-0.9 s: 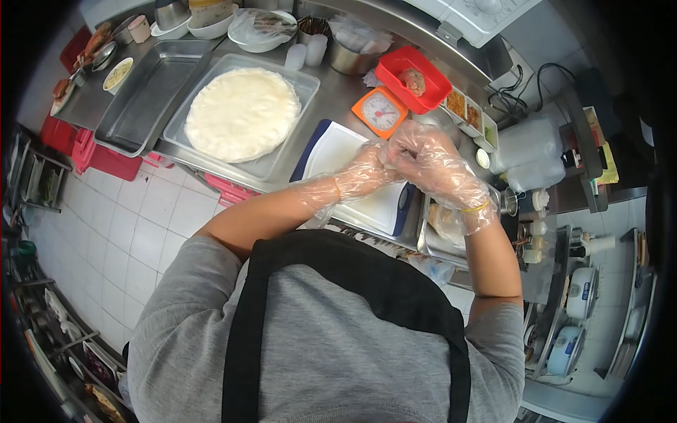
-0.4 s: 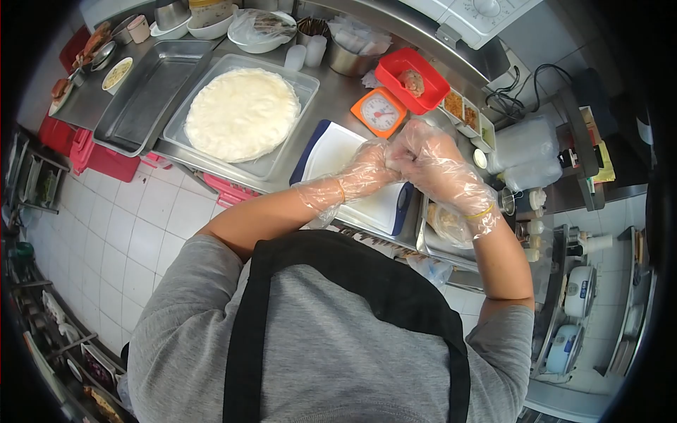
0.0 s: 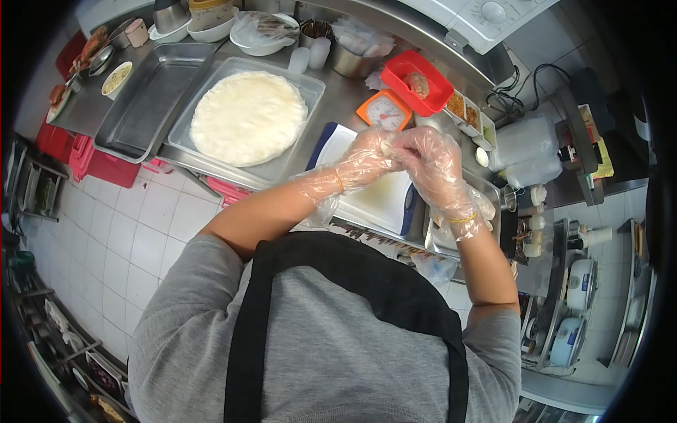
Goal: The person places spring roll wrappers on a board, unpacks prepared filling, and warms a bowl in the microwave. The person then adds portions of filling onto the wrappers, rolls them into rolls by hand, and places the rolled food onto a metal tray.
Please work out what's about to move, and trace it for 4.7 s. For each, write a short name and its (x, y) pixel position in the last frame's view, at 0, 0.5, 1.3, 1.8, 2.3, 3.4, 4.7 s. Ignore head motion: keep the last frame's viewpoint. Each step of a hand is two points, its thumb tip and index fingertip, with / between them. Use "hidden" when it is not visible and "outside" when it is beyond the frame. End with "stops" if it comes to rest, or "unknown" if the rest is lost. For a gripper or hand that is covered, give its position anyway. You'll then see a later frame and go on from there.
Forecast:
white spring roll: hidden hidden hidden (359, 165) (347, 170) (383, 158) hidden
left hand: (411, 168)/(412, 151) (398, 172)/(399, 161) (406, 161)/(406, 153) (336, 145)/(333, 134) (336, 177)/(320, 141) (396, 164)/(385, 161) (387, 167)/(396, 152)
right hand: (395, 151)/(401, 143) (386, 162)/(389, 150) (384, 167)/(389, 142) (406, 167)/(405, 153) (362, 184)/(367, 172) (383, 186)/(386, 163) (369, 165)/(364, 144)

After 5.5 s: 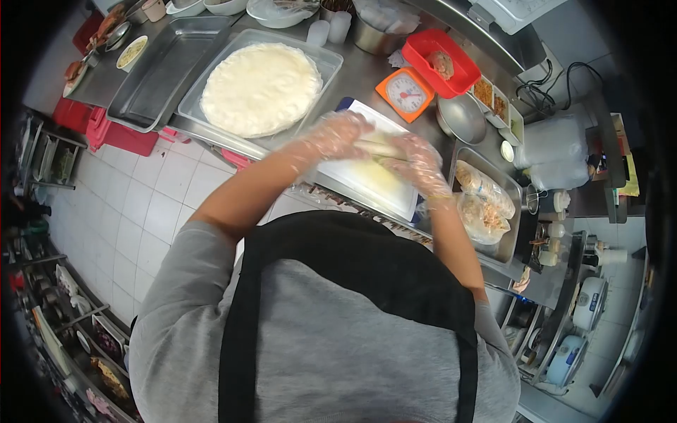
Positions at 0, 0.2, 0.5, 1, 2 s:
white spring roll: (376, 147) (378, 151) (378, 150) (361, 110) (148, 61)
left hand: (365, 151)/(371, 130) (370, 158)/(374, 145) (346, 155)/(344, 140) (346, 128)/(342, 110) (145, 80)/(148, 77)
right hand: (389, 162)/(394, 138) (380, 161)/(383, 143) (405, 164)/(403, 148) (435, 109)/(431, 97) (342, 139)/(343, 135)

